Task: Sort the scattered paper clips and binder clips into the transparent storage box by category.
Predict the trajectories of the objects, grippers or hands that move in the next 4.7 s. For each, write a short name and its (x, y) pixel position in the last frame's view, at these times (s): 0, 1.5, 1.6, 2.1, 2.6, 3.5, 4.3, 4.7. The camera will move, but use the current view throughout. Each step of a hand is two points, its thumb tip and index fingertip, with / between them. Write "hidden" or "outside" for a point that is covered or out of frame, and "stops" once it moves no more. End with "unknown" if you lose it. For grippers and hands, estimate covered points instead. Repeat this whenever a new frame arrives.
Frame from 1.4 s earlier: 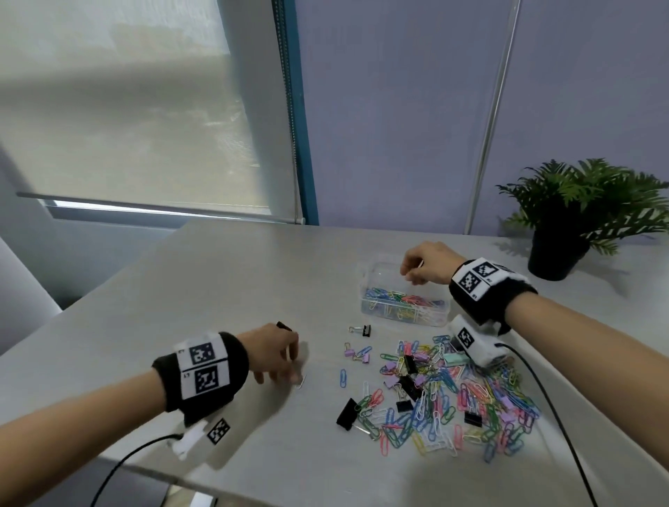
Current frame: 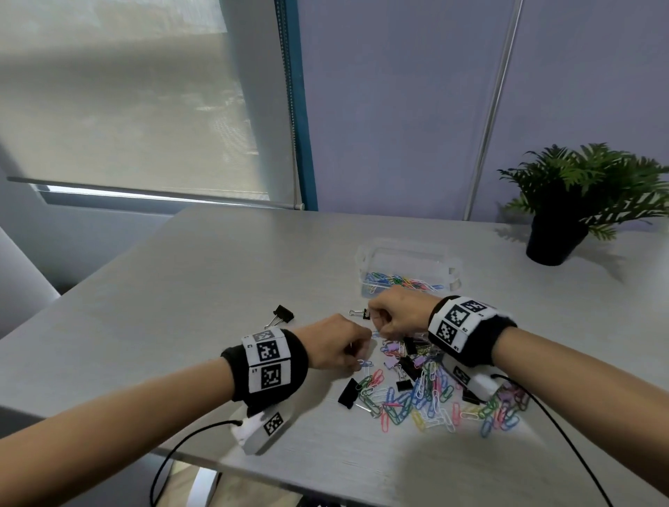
small black binder clip: (410, 346) (410, 346) (410, 346) (410, 346) (410, 346) (389, 329) (379, 322) (379, 322)
purple and blue paper clips: hidden (403, 330) (402, 322) (412, 258) hidden hidden hidden hidden
pink and white paper clips: hidden hidden hidden (376, 359) (381, 262) hidden hidden hidden
small bunch of paper clips: hidden hidden hidden hidden hidden hidden (398, 335) (403, 308)
left hand: (358, 360)/(358, 352) (372, 371)/(374, 365) (374, 372)/(375, 364) (374, 359)/(372, 350) (374, 263)/(377, 262) (359, 359)/(350, 356) (357, 350)/(358, 346) (358, 295)/(371, 301)
right hand: (384, 328)/(380, 327) (407, 330)/(409, 325) (410, 317)/(412, 313) (423, 255)/(420, 256) (392, 333)/(392, 325) (374, 318)/(373, 313) (402, 343)/(394, 332) (404, 317)/(399, 310)

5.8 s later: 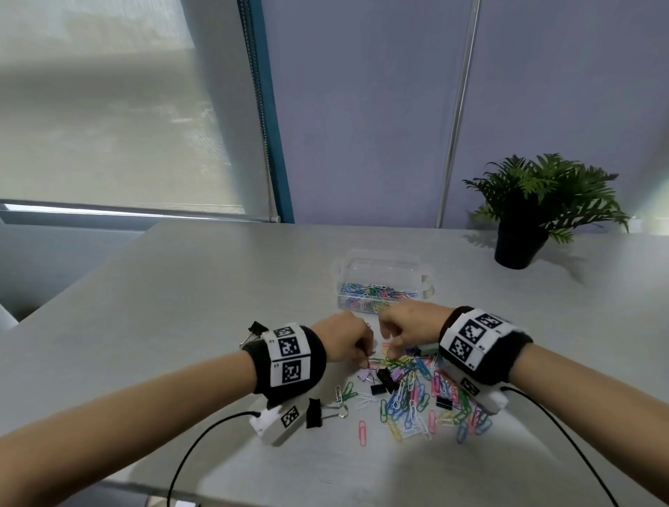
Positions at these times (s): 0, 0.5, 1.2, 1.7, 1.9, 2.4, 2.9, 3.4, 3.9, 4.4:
left hand: (364, 361)/(367, 353) (363, 362)/(374, 359) (357, 291)/(362, 291) (356, 279)/(367, 282) (374, 336)/(382, 341) (398, 358)/(396, 352) (391, 359)/(390, 354) (351, 280)/(357, 277) (363, 276)/(371, 277) (352, 362)/(347, 360)
right hand: (387, 352)/(386, 334) (389, 338)/(389, 343) (398, 289)/(400, 284) (390, 281)/(386, 281) (400, 338)/(383, 326) (415, 338)/(410, 340) (416, 325)/(413, 330) (407, 351)/(406, 351) (391, 361)/(392, 357) (399, 346)/(394, 347)

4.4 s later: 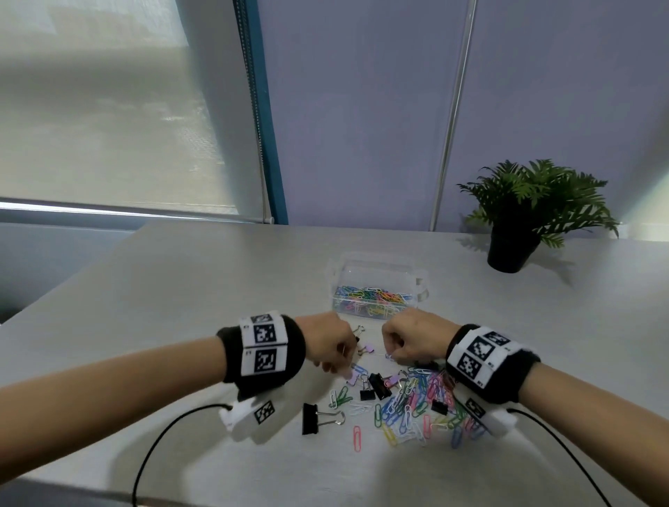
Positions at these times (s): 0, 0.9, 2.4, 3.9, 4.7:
left hand: (347, 366)/(341, 364) (333, 387)/(338, 378) (392, 432)/(369, 408) (399, 398)/(392, 383) (352, 276)/(354, 273)
right hand: (394, 350)/(389, 351) (356, 397)/(358, 386) (400, 423)/(387, 386) (402, 269)/(400, 270) (419, 400)/(400, 374)

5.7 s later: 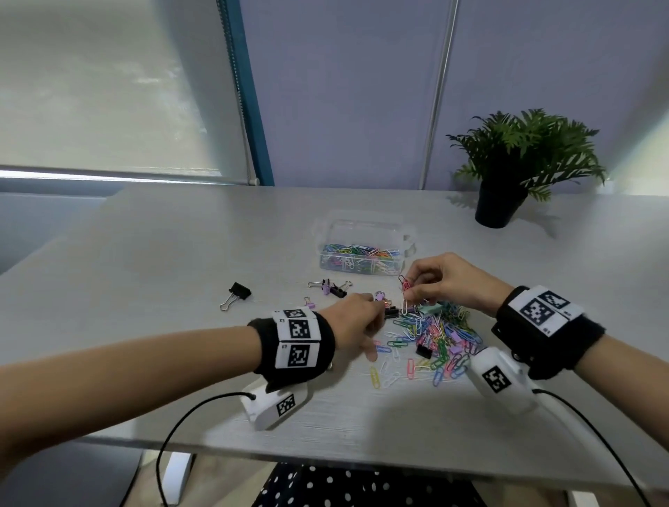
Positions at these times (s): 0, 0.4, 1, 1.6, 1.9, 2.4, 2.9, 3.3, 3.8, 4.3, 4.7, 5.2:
medium black binder clip: (391, 312) (391, 312) (391, 312) (391, 312) (391, 312) (391, 312) hidden hidden hidden (366, 292) stops
pink paper clips: (405, 283) (407, 270) (389, 231) hidden hidden hidden hidden hidden hidden hidden hidden hidden
left hand: (374, 356)/(376, 325) (380, 345)/(382, 339) (340, 222)/(344, 223) (331, 267)/(337, 273) (346, 314)/(353, 316) (348, 297)/(356, 297) (381, 304)/(390, 307) (374, 303)/(379, 305) (391, 327)/(393, 324) (368, 281)/(367, 276) (356, 225)/(354, 222) (362, 250)/(367, 252)
right hand: (402, 296)/(405, 292) (403, 283)/(407, 280) (390, 226)/(395, 223) (388, 264)/(384, 264) (385, 304)/(400, 297) (385, 282)/(386, 279) (409, 319)/(410, 309) (410, 319)/(412, 313) (397, 330)/(413, 321) (399, 336)/(400, 331) (395, 246)/(398, 242) (395, 247)/(391, 247)

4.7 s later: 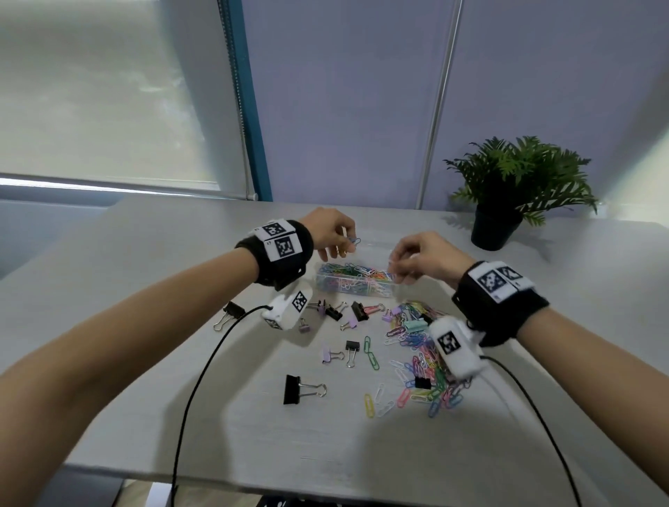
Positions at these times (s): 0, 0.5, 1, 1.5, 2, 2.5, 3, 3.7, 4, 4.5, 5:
medium black binder clip: (360, 312) (360, 312) (355, 308) (297, 318) hidden hidden hidden hidden hidden hidden hidden
left hand: (354, 247)/(351, 245) (359, 272)/(364, 274) (358, 319)/(354, 297) (297, 320)/(309, 312) (370, 312)/(367, 304) (376, 323)/(370, 318) (384, 333)/(382, 323) (354, 259)/(357, 257) (343, 254)/(351, 255) (370, 349)/(360, 326) (357, 344)/(357, 332)
right hand: (392, 270)/(395, 266) (391, 270)/(388, 270) (396, 326)/(401, 317) (385, 297)/(387, 302) (385, 330)/(394, 309) (391, 334)/(400, 322) (395, 299)/(401, 296) (396, 250)/(399, 247) (375, 259)/(373, 258) (370, 348)/(382, 328) (383, 339)/(384, 336)

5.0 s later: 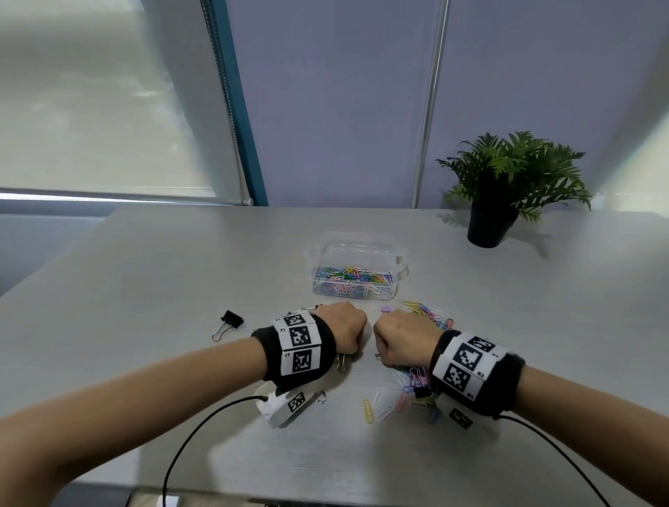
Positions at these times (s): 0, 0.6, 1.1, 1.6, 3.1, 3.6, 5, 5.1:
left hand: (355, 348)/(355, 335) (368, 366)/(377, 365) (382, 415)/(388, 389) (376, 399)/(378, 396) (349, 331)/(353, 332) (342, 330)/(353, 333) (373, 372)/(377, 369) (370, 365)/(376, 364)
right hand: (381, 343)/(382, 339) (401, 342)/(389, 342) (390, 364)/(394, 354) (398, 360)/(394, 363) (396, 350)/(384, 332) (393, 344)/(396, 339) (400, 320)/(400, 318) (411, 344)/(409, 336)

